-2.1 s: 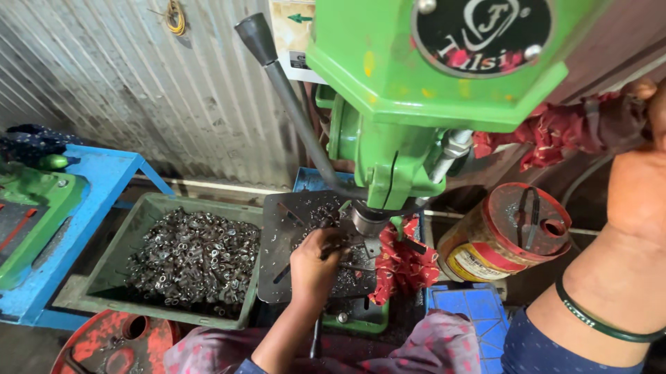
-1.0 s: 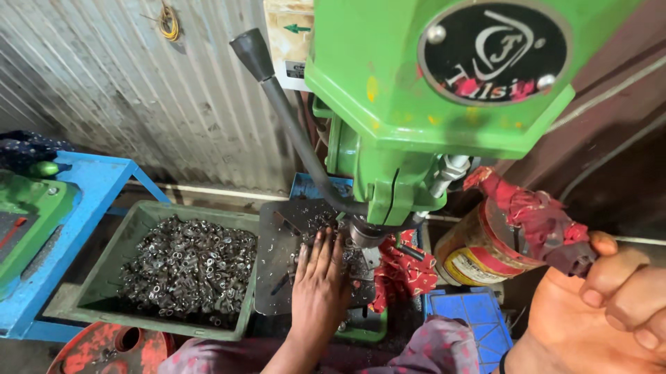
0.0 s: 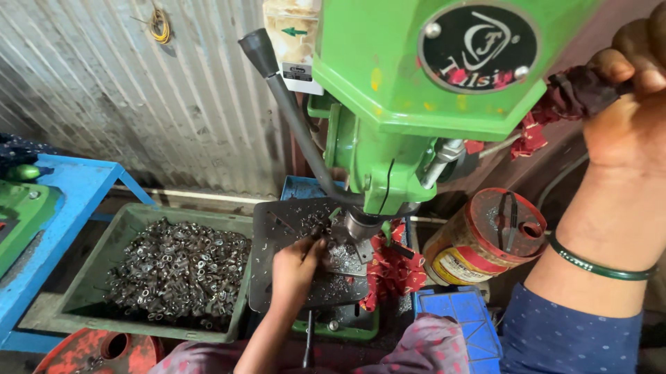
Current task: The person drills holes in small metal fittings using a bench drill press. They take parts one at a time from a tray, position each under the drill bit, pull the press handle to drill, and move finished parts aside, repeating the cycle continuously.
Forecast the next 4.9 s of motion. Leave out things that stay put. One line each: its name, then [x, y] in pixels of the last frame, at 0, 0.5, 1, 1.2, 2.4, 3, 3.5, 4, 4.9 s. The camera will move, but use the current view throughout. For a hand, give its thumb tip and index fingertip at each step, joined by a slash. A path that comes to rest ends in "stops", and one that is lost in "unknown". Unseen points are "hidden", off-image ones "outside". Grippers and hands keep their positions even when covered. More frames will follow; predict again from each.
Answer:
drill press feed handle wrapped in red cloth: [562, 101] [560, 101] [525, 222] [525, 228] hidden [558, 116] [554, 114] [558, 119] [526, 196]
small metal fitting: [322, 238] [342, 244] hidden hidden hidden hidden hidden hidden hidden
small metal fitting: hidden hidden hidden hidden hidden [312, 245] [331, 251] [338, 244] hidden
left hand: [324, 244]/[325, 249] [341, 253]/[336, 242] [339, 261]/[333, 233] [341, 271]/[332, 235] [306, 254]/[286, 245] [311, 254]/[307, 242] [333, 258]/[331, 242] [337, 256]/[333, 244] [310, 253]/[302, 247]
right hand: outside/[658, 82] [654, 83]/[651, 118] [654, 309]/[634, 330] [640, 317]/[620, 339] unknown

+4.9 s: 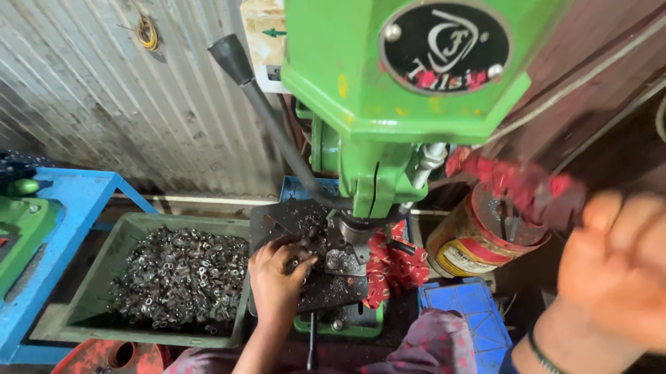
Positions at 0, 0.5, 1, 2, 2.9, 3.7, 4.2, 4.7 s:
drill press feed handle wrapped in red cloth: [523, 189] [545, 102] [538, 102] [520, 209] [543, 116] [549, 120] [544, 124] [518, 202]
small metal fitting: hidden [318, 238] [332, 249] hidden hidden hidden hidden hidden
small metal fitting: hidden hidden hidden hidden hidden [294, 250] [332, 249] [337, 244]
left hand: [308, 255]/[300, 249] [322, 241]/[323, 245] [329, 257]/[325, 248] [334, 267]/[328, 232] [258, 243]/[236, 225] [313, 248]/[304, 236] [339, 260]/[327, 237] [343, 254]/[332, 240]
right hand: [664, 287]/[643, 281] [665, 93]/[661, 115] [656, 85]/[658, 109] [643, 308]/[617, 319] [636, 124]/[621, 146] [652, 83]/[640, 107] [647, 118]/[639, 138] [663, 303]/[640, 302]

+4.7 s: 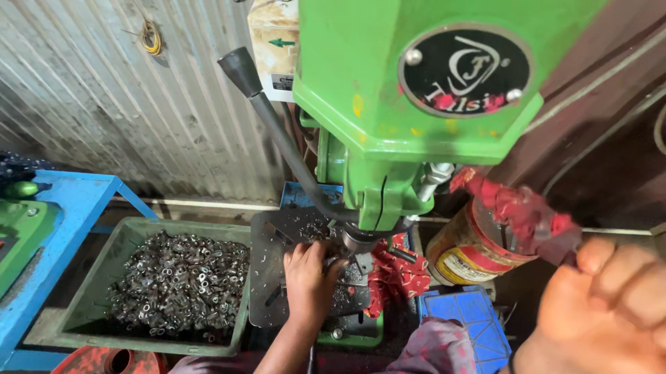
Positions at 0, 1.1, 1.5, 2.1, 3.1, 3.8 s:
drill press feed handle wrapped in red cloth: [522, 214] [555, 109] [552, 110] [524, 218] [548, 131] [551, 134]
small metal fitting: hidden [316, 248] [337, 258] hidden hidden hidden
left hand: [345, 263]/[334, 249] [323, 254]/[320, 253] [335, 270]/[329, 258] [345, 287]/[327, 241] [264, 246]/[242, 229] [327, 273]/[318, 263]
right hand: outside/[647, 318] outside/[661, 112] outside/[660, 109] [648, 326]/[633, 320] [658, 113]/[650, 138] [661, 75]/[647, 103]

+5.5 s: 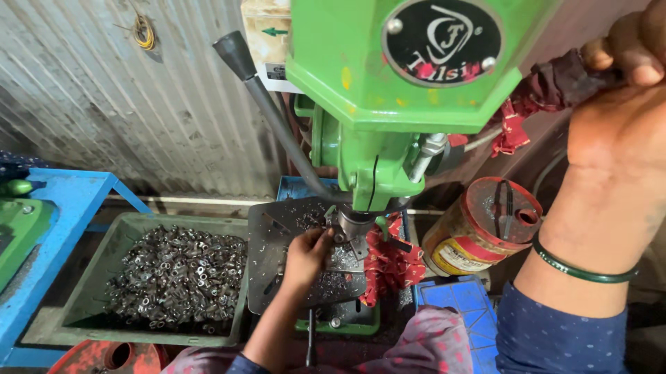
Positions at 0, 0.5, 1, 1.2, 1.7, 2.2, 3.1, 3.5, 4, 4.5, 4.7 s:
drill press feed handle wrapped in red cloth: [538, 91] [538, 94] [538, 96] [542, 96] [542, 95] [511, 203] [534, 81] hidden hidden hidden hidden
small metal fitting: hidden hidden [288, 214] [325, 245] [340, 242] [337, 240] hidden hidden hidden hidden hidden
small metal fitting: hidden hidden hidden hidden hidden hidden hidden hidden hidden [313, 241] [333, 243]
left hand: [330, 230]/[331, 242] [201, 214]/[208, 202] [270, 224]/[272, 210] [321, 252]/[320, 240] [338, 249]/[333, 239] [325, 249]/[331, 235] [270, 234]/[256, 211] [320, 221]/[324, 206] [320, 229]/[314, 223] [323, 244]/[314, 228] [334, 256]/[328, 236]

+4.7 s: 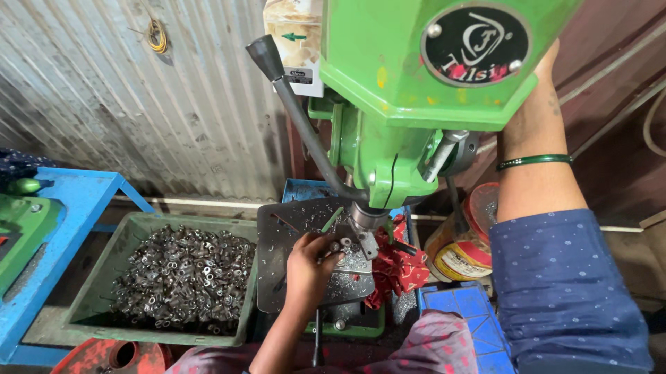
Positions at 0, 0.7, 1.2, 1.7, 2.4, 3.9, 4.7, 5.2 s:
drill press feed handle wrapped in red cloth: hidden hidden [523, 206] [529, 176] [552, 94] [558, 94] [558, 95] [551, 96]
small metal fitting: hidden hidden hidden hidden hidden hidden [307, 238] [342, 245]
left hand: [340, 257]/[334, 238] [351, 248]/[345, 231] [353, 251]/[340, 243] [337, 238]/[334, 238] [340, 258]/[336, 244] [268, 232]/[249, 212] [318, 238]/[307, 230] [334, 252]/[329, 246]
right hand: outside/[522, 8] outside/[556, 25] outside/[630, 295] outside/[646, 232] outside outside/[650, 105] outside/[660, 86] outside

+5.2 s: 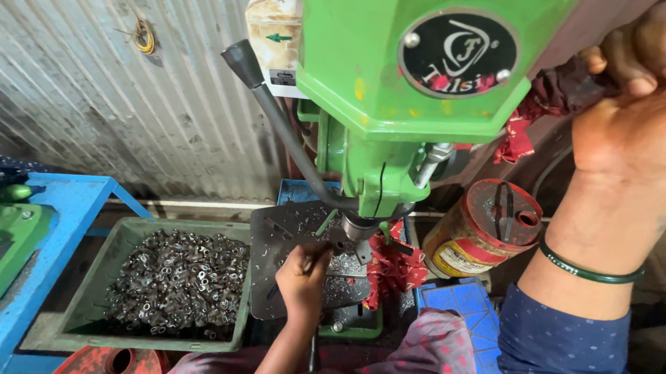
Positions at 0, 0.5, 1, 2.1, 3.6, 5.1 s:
drill press feed handle wrapped in red cloth: [545, 93] [543, 93] [510, 199] [531, 80] [513, 200] [538, 88]
left hand: [329, 254]/[324, 248] [335, 256]/[328, 250] [331, 251]/[326, 246] [324, 249]/[323, 242] [340, 276]/[330, 235] [339, 257]/[333, 245]
right hand: outside/[665, 91] outside/[653, 111] [663, 281]/[623, 279] outside/[652, 54] [641, 288]/[603, 292] [638, 47]/[626, 63]

